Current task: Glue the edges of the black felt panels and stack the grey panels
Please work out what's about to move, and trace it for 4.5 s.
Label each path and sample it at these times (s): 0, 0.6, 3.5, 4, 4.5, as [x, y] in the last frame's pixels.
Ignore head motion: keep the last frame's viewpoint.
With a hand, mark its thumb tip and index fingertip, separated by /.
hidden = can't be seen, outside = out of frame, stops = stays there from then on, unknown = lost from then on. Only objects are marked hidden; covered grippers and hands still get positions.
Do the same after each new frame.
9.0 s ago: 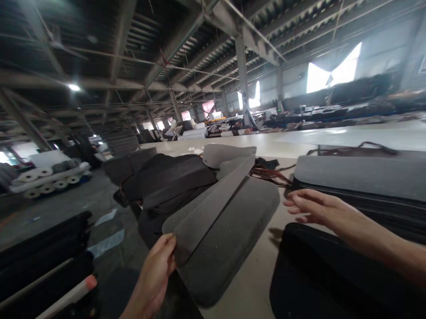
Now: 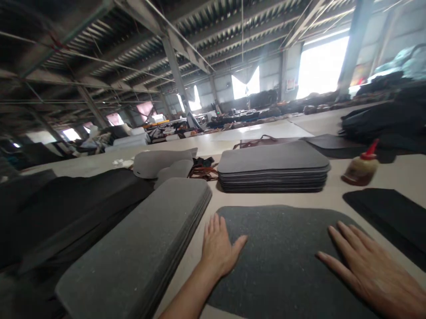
grey felt panel: [283, 261] [283, 261] [353, 294] [265, 99] [262, 149]
black felt panel: hidden hidden [320, 286] [266, 121] hidden
left hand: [240, 237]/[219, 220] [269, 242]/[263, 220] [212, 255]/[216, 261] [204, 130]/[213, 125] [220, 169]/[228, 164]
right hand: [337, 268]/[319, 244] [283, 237]/[286, 215] unknown

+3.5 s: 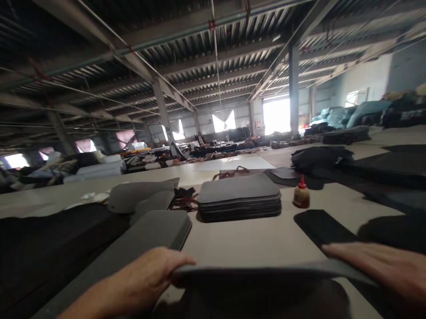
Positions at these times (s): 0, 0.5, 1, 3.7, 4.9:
grey felt panel: [266, 271] [228, 155] [235, 183] [238, 189] [238, 189]
black felt panel: [266, 285] [234, 163] hidden hidden hidden
black felt panel: [398, 232] hidden hidden [416, 192] [274, 285]
left hand: [191, 274]/[194, 283] [189, 169]/[196, 164] [202, 199]/[209, 195] unknown

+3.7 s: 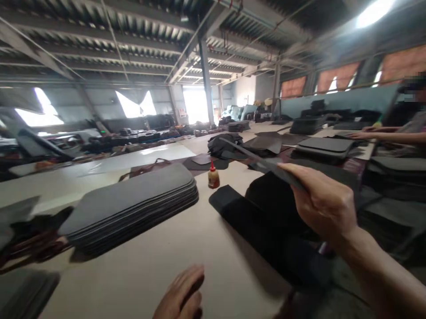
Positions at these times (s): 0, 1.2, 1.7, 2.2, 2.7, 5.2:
black felt panel: [266, 165] [175, 301] [164, 309] [158, 311] outside outside
glue bottle with red nozzle: [214, 178] [214, 178] [214, 178] [214, 178] [214, 178] [205, 183]
right hand: [295, 182]/[281, 168] outside/[194, 303] outside/[189, 314] [233, 277]/[229, 255] [265, 230]/[266, 227] [202, 191]/[205, 183]

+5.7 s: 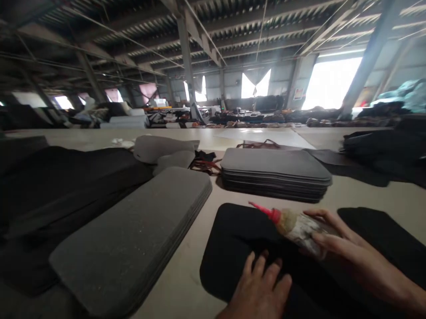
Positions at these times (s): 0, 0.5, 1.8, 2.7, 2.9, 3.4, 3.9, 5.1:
glue bottle with red nozzle: [300, 229] [271, 242] [243, 260] [243, 203] [244, 198] [260, 195] [329, 205] outside
left hand: outside/[292, 276] [306, 317]/[290, 277] [310, 316]/[297, 279] [310, 314]/[289, 270] [313, 318]/[289, 269] outside/[290, 268] [290, 299]/[275, 262] [258, 251]/[247, 225]
right hand: [316, 229]/[305, 213] [274, 244]/[274, 226] [242, 262]/[242, 251] [243, 201]/[242, 197] [244, 195]/[244, 190] [260, 193]/[259, 186] [328, 205]/[325, 197] outside

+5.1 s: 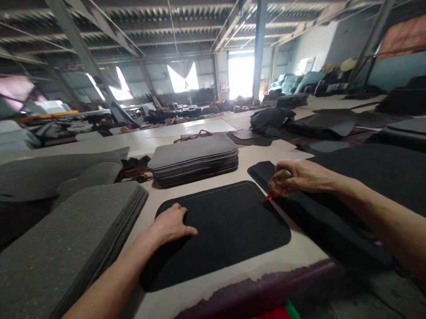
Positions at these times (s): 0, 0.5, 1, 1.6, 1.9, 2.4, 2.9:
glue bottle with red nozzle: [280, 183] [314, 213] [313, 232] [228, 242] [187, 251] [183, 235] [241, 202]
left hand: [196, 231]/[187, 214] [196, 230]/[186, 212] [197, 231]/[186, 215] [187, 220]/[188, 215] [186, 219]/[186, 216] [185, 219]/[186, 215] [178, 196]/[187, 205]
right hand: [280, 182]/[279, 176] [318, 215]/[310, 203] [315, 235]/[311, 220] [224, 245]/[225, 234] [187, 252]/[186, 242] [183, 235]/[180, 228] [239, 198]/[245, 191]

